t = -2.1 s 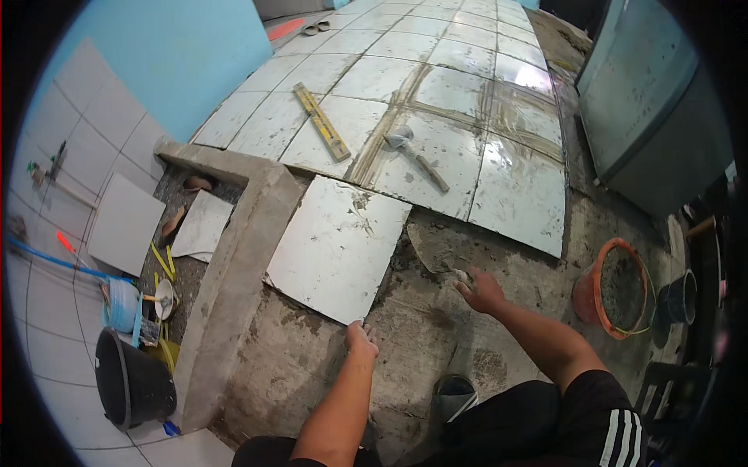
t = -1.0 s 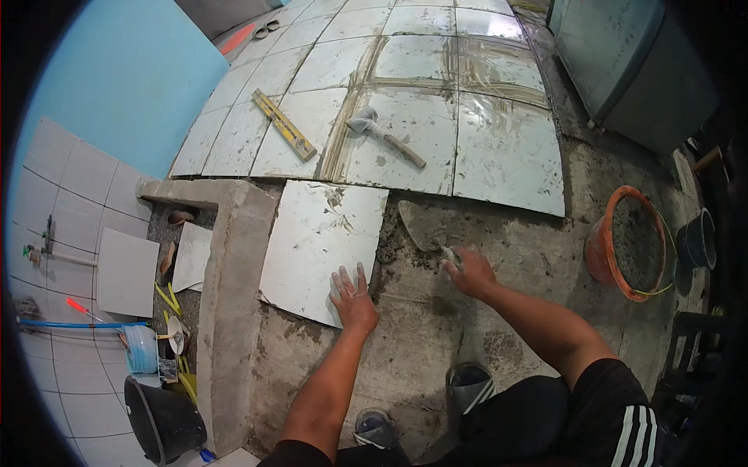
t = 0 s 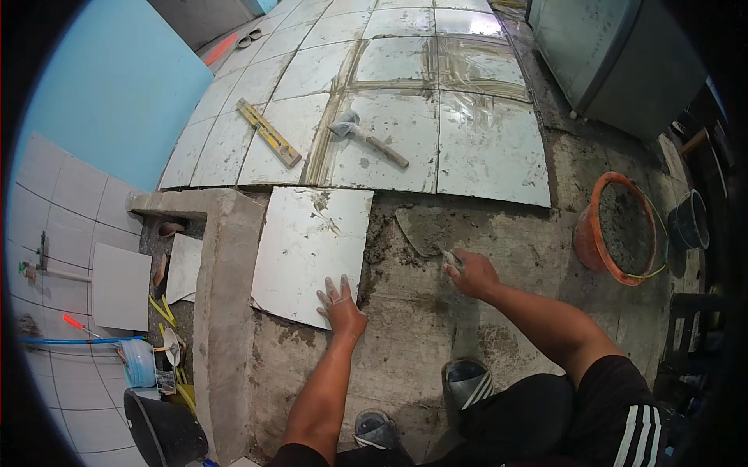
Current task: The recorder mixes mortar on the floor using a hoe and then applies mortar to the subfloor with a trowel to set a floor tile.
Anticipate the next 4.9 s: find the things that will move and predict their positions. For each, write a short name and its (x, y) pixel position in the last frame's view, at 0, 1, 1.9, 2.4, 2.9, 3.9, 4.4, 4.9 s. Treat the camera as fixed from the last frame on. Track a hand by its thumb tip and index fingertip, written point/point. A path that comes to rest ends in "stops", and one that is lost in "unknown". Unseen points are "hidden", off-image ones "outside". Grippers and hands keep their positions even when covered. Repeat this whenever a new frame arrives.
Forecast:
pointed steel trowel: (430, 241) (432, 242) (390, 263) (390, 245) (424, 234) (401, 237) (381, 237) (385, 239)
left hand: (359, 313)/(342, 278) (360, 314)/(342, 278) (324, 340)/(316, 307) (368, 464)/(372, 422) (403, 336)/(398, 312) (417, 305)/(414, 283) (402, 302)/(400, 281) (411, 303)/(409, 282)
right hand: (451, 267)/(458, 254) (455, 269)/(462, 261) (400, 277)/(410, 270) (400, 249)/(406, 250) (433, 274)/(441, 250) (390, 275)/(405, 259) (381, 274)/(394, 256) (385, 272)/(397, 253)

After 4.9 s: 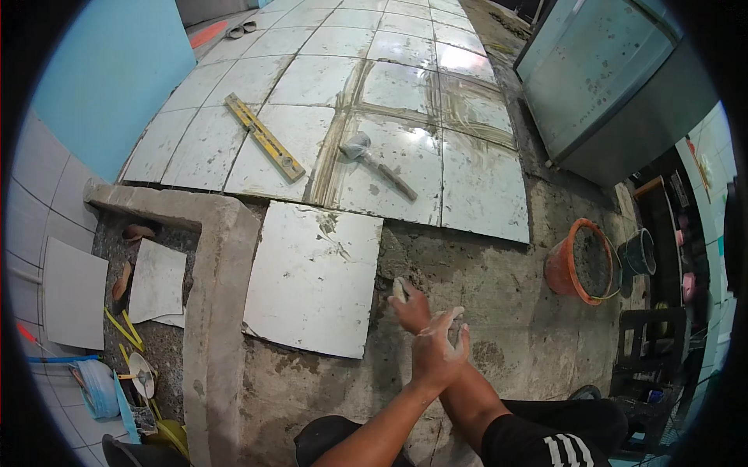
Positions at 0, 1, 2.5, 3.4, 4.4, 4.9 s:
pointed steel trowel: (392, 266) (392, 265) (395, 268) (390, 276) (403, 275) (390, 293)
right hand: (392, 297)/(402, 279) (383, 304)/(392, 284) (415, 280)/(407, 288) (401, 290)/(391, 291) (421, 296)/(413, 300) (397, 315)/(391, 317)

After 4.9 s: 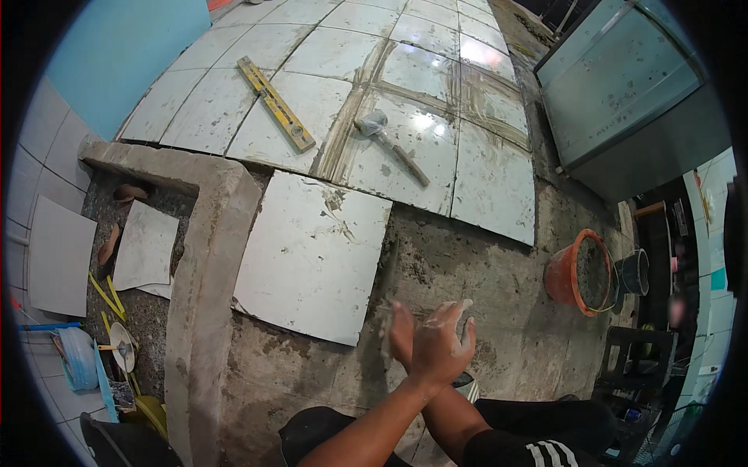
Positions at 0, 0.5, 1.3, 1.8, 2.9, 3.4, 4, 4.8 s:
pointed steel trowel: (392, 280) (397, 263) (397, 254) (396, 255) (397, 248) (399, 249) (401, 250) (391, 250)
left hand: (471, 320)/(467, 303) (472, 317)/(468, 299) (471, 320)/(467, 302) (472, 319)/(468, 303) (476, 322)/(473, 306) (470, 322)/(468, 306) (431, 345)/(427, 331) (454, 373)/(452, 357)
right hand: (397, 304)/(389, 305) (412, 279)/(410, 277) (409, 272)/(403, 271) (411, 278)/(402, 278) (411, 262)/(406, 262) (410, 266)/(405, 263) (409, 267)/(398, 267) (402, 268)/(389, 269)

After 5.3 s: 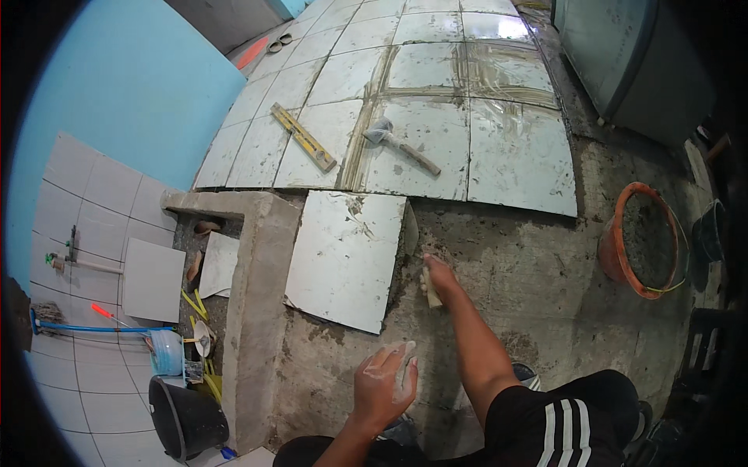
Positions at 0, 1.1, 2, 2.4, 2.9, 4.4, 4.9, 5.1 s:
left hand: (413, 359)/(410, 344) (410, 393)/(407, 377) (423, 388)/(420, 372) stops
right hand: (427, 256)/(421, 258) (409, 273)/(420, 256) (411, 272)/(420, 255) (408, 277)/(419, 258) (412, 276)/(427, 261) (404, 276)/(416, 259) stops

